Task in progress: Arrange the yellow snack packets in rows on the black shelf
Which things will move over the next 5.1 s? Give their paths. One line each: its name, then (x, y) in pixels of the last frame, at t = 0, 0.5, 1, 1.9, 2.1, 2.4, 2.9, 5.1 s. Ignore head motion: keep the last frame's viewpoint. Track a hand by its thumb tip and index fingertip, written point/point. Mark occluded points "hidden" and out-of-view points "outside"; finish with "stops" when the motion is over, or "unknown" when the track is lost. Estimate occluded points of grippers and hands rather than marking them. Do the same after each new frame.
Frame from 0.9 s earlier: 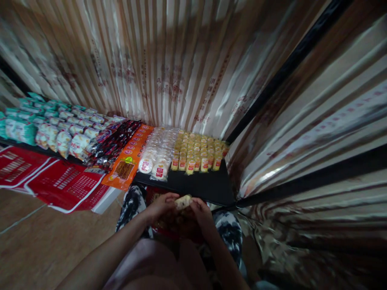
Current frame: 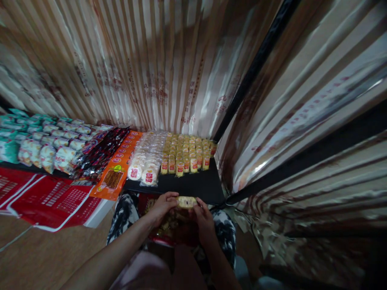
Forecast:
yellow snack packet: (187, 202) (193, 197) (193, 191) (206, 182) (205, 178) (207, 160) (217, 150) (213, 152)
left hand: (180, 202)/(179, 196) (186, 189)/(186, 187) (190, 187)/(191, 181) (202, 182)/(201, 176) (206, 176)/(207, 170) (207, 157)/(209, 155) (219, 149)/(220, 146) (209, 175)/(216, 172)
right hand: (194, 204)/(196, 199) (199, 206)/(200, 199) (199, 202)/(200, 198) (210, 180)/(215, 174) (210, 177)/(215, 170) (212, 172)/(214, 166) (218, 165)/(219, 162) unknown

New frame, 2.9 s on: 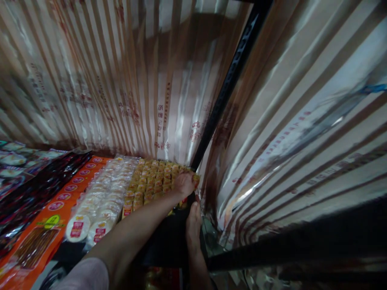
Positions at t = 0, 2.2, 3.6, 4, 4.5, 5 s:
yellow snack packet: hidden hidden hidden hidden (141, 283) (170, 242)
left hand: (195, 181)/(197, 176) (181, 228)/(190, 223) outside/(106, 282) outside outside/(132, 288) (166, 256)/(168, 251)

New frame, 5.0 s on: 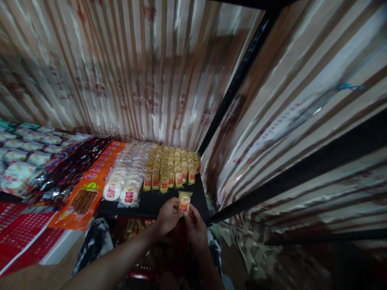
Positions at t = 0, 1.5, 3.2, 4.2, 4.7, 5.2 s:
yellow snack packet: (184, 202) (202, 167) (198, 171) stops
left hand: (182, 210)/(183, 208) (201, 167)/(202, 165) (191, 202)/(200, 201) (158, 242)/(160, 243) unknown
right hand: (187, 211)/(187, 203) (199, 181)/(202, 175) (198, 183)/(198, 176) (167, 241)/(164, 241) (168, 238)/(164, 237) (160, 240)/(159, 227)

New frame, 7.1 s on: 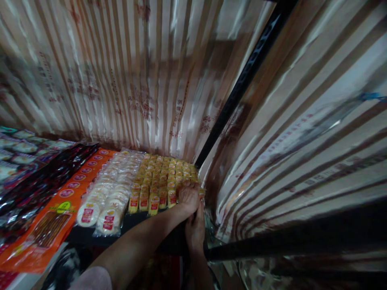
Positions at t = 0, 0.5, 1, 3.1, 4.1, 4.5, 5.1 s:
yellow snack packet: hidden hidden hidden hidden (134, 276) (148, 270) (165, 254)
left hand: (198, 194)/(200, 189) (194, 191)/(196, 185) (185, 222)/(193, 217) (135, 276)/(137, 279) (123, 280)/(122, 264) (130, 286)/(130, 277) (162, 281)/(159, 260)
right hand: (193, 214)/(199, 201) (190, 211)/(195, 197) (188, 212)/(191, 198) outside outside/(136, 287) outside/(151, 282) (169, 273)/(172, 253)

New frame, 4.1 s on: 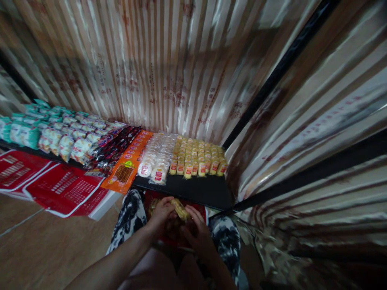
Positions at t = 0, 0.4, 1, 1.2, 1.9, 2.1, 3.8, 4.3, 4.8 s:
yellow snack packet: (180, 209) (189, 209) (201, 201) (210, 197) (216, 174) stops
left hand: (178, 204)/(174, 199) (182, 208)/(180, 206) (205, 206)/(199, 201) (208, 202)/(204, 197) (217, 184)/(216, 177) (217, 182)/(217, 177) unknown
right hand: (186, 225)/(186, 209) (198, 212)/(194, 211) (209, 204)/(207, 199) (213, 201)/(212, 196) (220, 177)/(220, 174) (219, 177)/(218, 175) (170, 221)/(165, 213) (169, 219)/(166, 215) (177, 219)/(172, 215)

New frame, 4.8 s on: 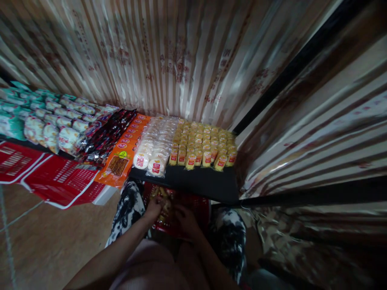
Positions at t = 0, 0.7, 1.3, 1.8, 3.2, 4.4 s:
yellow snack packet: (164, 203) (173, 212) (192, 204) (207, 205) (236, 167) (231, 163)
left hand: (164, 201)/(163, 201) (169, 204)/(169, 198) (180, 198)/(183, 206) (207, 212)/(207, 205) (231, 173)/(231, 169) (224, 174)/(227, 172)
right hand: (177, 212)/(173, 207) (183, 223)/(180, 209) (203, 205)/(198, 200) (215, 194)/(208, 194) (231, 172)/(241, 167) (229, 166)/(233, 162)

